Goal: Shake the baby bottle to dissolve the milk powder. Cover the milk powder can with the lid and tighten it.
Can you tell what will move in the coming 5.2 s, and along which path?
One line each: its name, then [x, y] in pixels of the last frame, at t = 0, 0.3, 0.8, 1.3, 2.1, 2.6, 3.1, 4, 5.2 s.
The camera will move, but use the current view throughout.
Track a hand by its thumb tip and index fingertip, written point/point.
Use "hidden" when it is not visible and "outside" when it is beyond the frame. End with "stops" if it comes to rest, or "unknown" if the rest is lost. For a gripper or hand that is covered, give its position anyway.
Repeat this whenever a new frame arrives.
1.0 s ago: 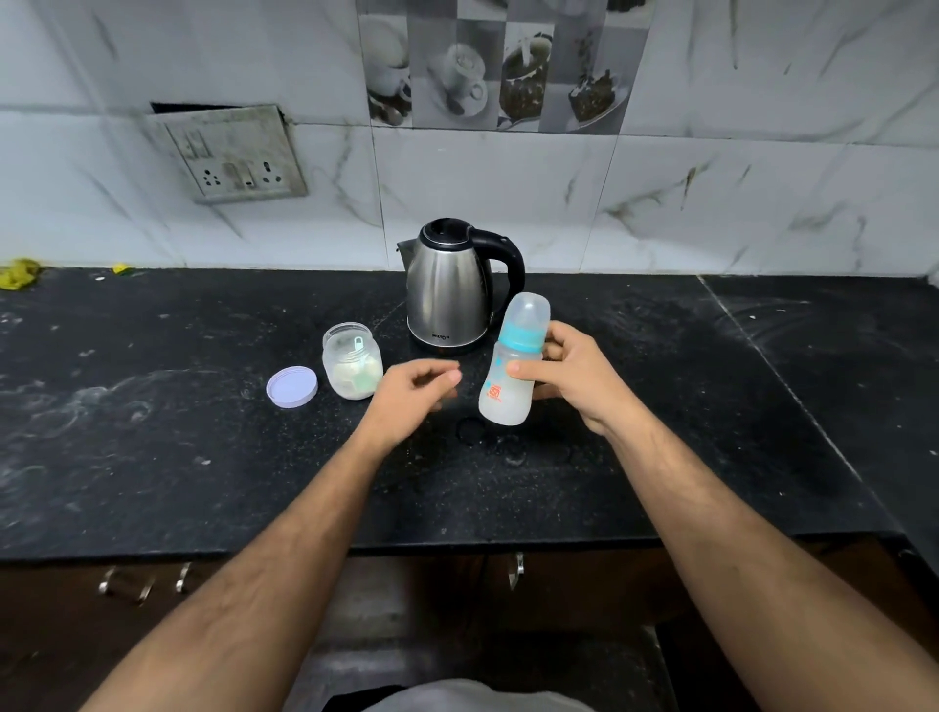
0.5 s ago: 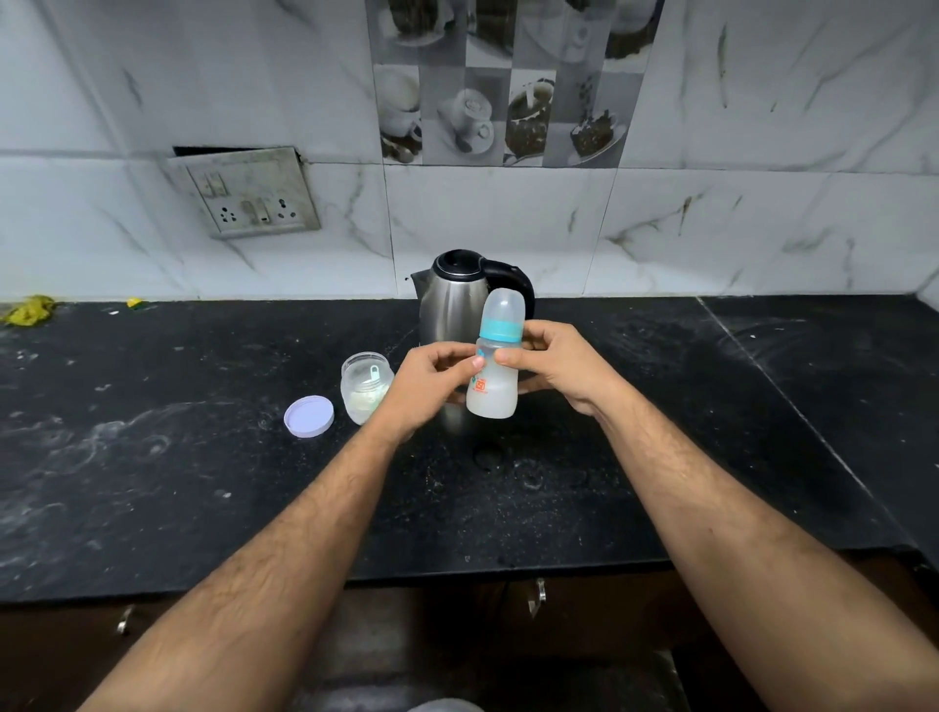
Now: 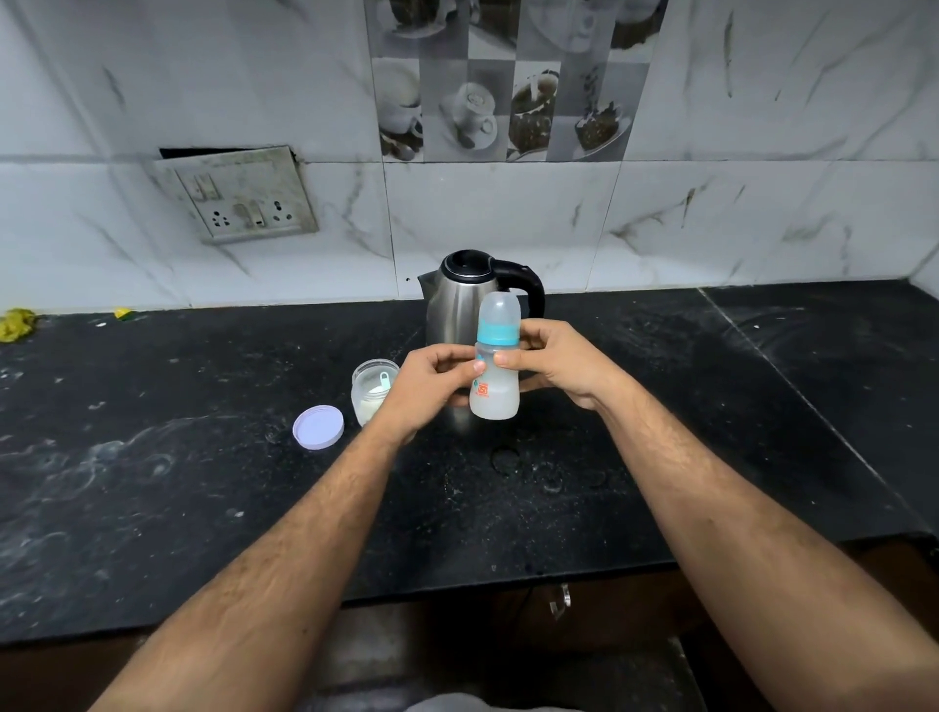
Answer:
baby bottle with teal collar: [496, 357] [503, 378] [516, 376] [515, 369] stops
clear milk powder jar: [373, 392] [373, 392] [373, 392] [373, 392] [373, 392] [381, 396] [381, 391] [430, 377] [416, 378]
round lavender lid: [318, 427] [318, 427] [318, 427] [318, 427] [318, 427] [322, 422] [330, 417] [405, 320] [417, 331]
left hand: [479, 365]/[483, 353] [491, 396]/[493, 372] [507, 390]/[513, 368] [505, 382]/[506, 362] [376, 450]/[374, 437] [337, 437]/[304, 399] [344, 431]/[319, 392] [410, 317]/[402, 295] [422, 318]/[440, 319]
right hand: [495, 360]/[491, 340] [502, 394]/[499, 360] [516, 394]/[515, 361] [517, 389]/[515, 353] [418, 430]/[428, 418] [362, 436]/[412, 375] [361, 422]/[394, 381] [409, 390]/[443, 355] [390, 380]/[425, 349]

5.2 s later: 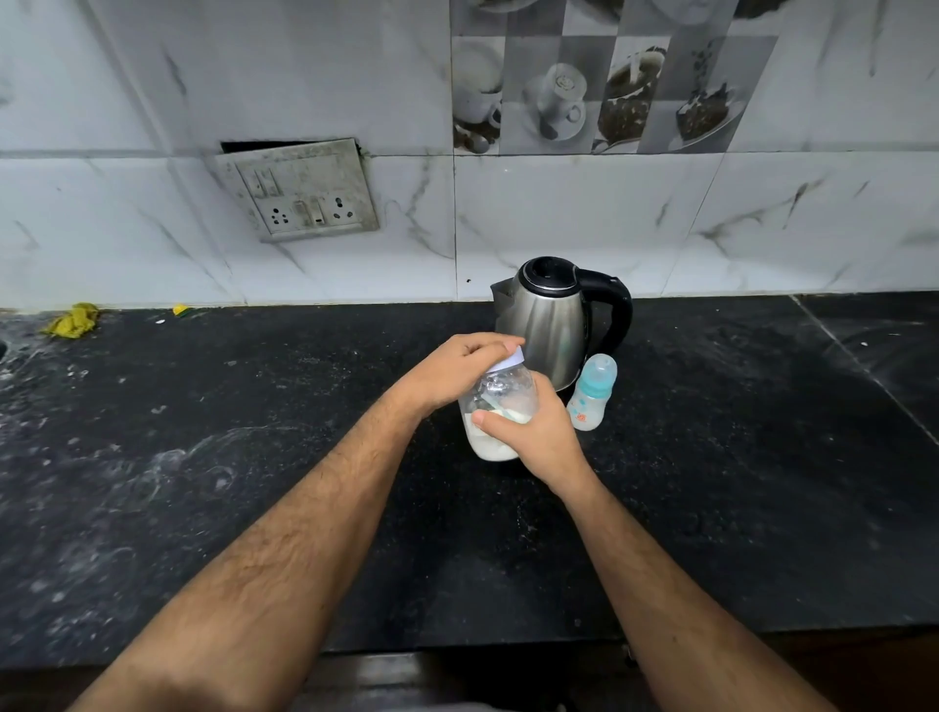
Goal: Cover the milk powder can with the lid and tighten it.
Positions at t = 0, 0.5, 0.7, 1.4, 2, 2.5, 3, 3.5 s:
round lavender lid: [500, 357] [500, 353] [505, 352] [501, 336] [506, 343] [508, 377] stops
left hand: [509, 345]/[526, 344] [493, 348]/[494, 324] [470, 348]/[471, 329] [522, 331]/[498, 314] [522, 334]/[499, 321] [477, 396]/[495, 402] [487, 411]/[486, 393] [489, 410]/[485, 389]
right hand: [474, 416]/[506, 376] [475, 414]/[506, 373] [481, 411]/[518, 370] [503, 376]/[493, 366] [505, 372]/[471, 376] [510, 406]/[505, 399] [520, 427]/[523, 394] [522, 425]/[528, 384]

